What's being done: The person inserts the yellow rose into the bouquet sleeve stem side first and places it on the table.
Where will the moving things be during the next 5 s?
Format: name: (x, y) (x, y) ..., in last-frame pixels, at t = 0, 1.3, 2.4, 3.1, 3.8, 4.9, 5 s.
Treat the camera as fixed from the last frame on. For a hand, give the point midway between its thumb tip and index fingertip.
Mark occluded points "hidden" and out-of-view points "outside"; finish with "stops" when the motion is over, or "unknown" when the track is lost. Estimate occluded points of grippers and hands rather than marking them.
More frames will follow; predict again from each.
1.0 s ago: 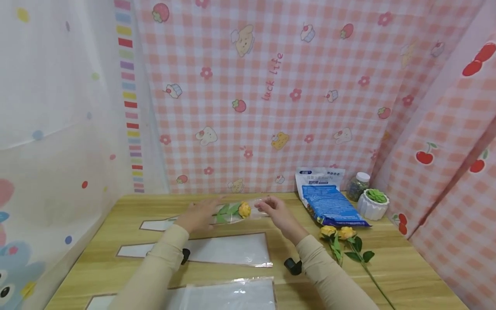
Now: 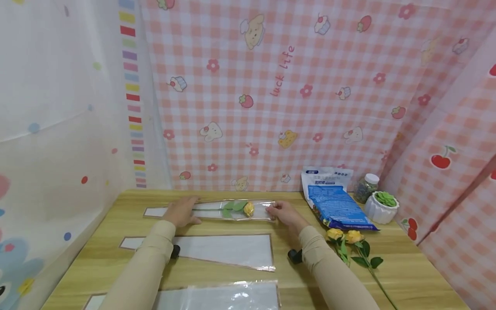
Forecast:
left hand: (203, 207) (187, 246) (184, 246) stops
right hand: (266, 207) (259, 238) (263, 249) (260, 245) (264, 227) stops

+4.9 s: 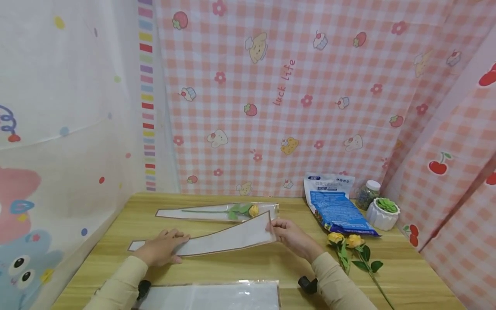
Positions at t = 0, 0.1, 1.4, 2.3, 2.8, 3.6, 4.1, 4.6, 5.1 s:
clear bouquet sleeve: (213, 242) (213, 243) (200, 236) (204, 238) stops
left hand: (189, 245) (188, 245) (238, 230) (251, 228) stops
right hand: (267, 227) (266, 229) (249, 226) (258, 224) (264, 225) (333, 217) (356, 238) unknown

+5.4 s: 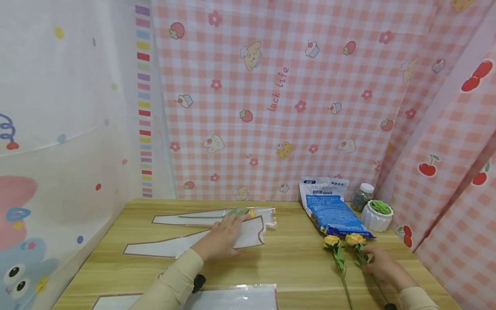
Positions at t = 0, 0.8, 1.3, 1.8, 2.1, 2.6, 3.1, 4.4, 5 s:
yellow rose: (364, 261) (370, 245) (377, 228) (382, 218) (382, 216) (384, 213) (379, 206) (332, 192) (316, 196)
right hand: (356, 257) (359, 234) (368, 218) (373, 210) (372, 209) (376, 204) (374, 196) (333, 181) (318, 185)

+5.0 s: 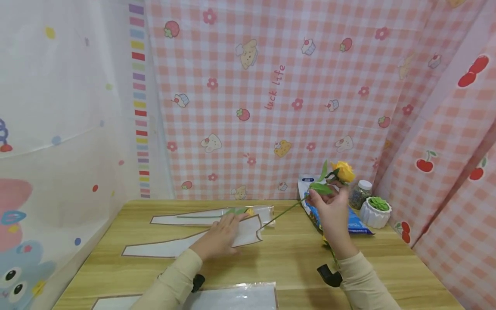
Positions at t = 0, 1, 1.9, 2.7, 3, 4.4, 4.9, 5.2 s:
clear bouquet sleeve: (199, 240) (198, 240) (196, 240) (197, 240) (197, 240) (187, 248) stops
yellow rose: (314, 194) (295, 202) (284, 205) (275, 210) (270, 213) (262, 219) (263, 221) (258, 223)
right hand: (315, 183) (298, 193) (291, 197) (283, 201) (277, 206) (286, 198) (283, 202) (278, 205)

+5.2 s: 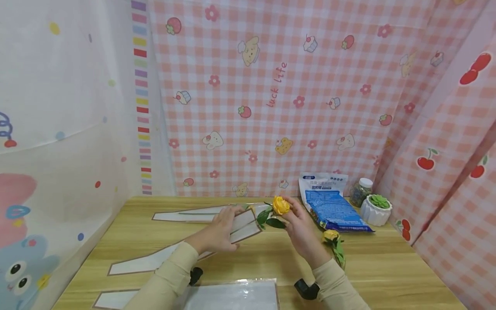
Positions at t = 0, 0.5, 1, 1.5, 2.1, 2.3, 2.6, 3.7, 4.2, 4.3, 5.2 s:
clear bouquet sleeve: (190, 244) (191, 241) (192, 239) (191, 238) (193, 236) (193, 236) (193, 236) (197, 235) (210, 236) (214, 236) (218, 235)
yellow rose: (260, 220) (257, 220) (248, 225) (241, 230) (236, 234) (236, 235) (236, 235) (222, 241) (228, 238) stops
left hand: (241, 224) (241, 223) (242, 222) (242, 222) (242, 221) (243, 221) (244, 223) (247, 226) (235, 225) (231, 225) (216, 228)
right hand: (279, 202) (276, 202) (268, 209) (263, 214) (256, 217) (254, 218) (250, 223) (247, 227) (258, 224) (261, 224) (273, 227)

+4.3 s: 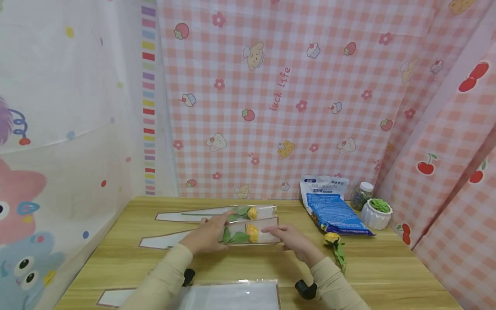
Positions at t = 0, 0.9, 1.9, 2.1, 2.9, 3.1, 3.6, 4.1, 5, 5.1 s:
left hand: (233, 226) (218, 228) (209, 267) (209, 278) (206, 282) (206, 282) (204, 279) (202, 278) (218, 275) (226, 275)
right hand: (263, 225) (275, 229) (269, 274) (268, 285) (266, 284) (266, 280) (269, 263) (265, 268) (259, 273) (258, 270)

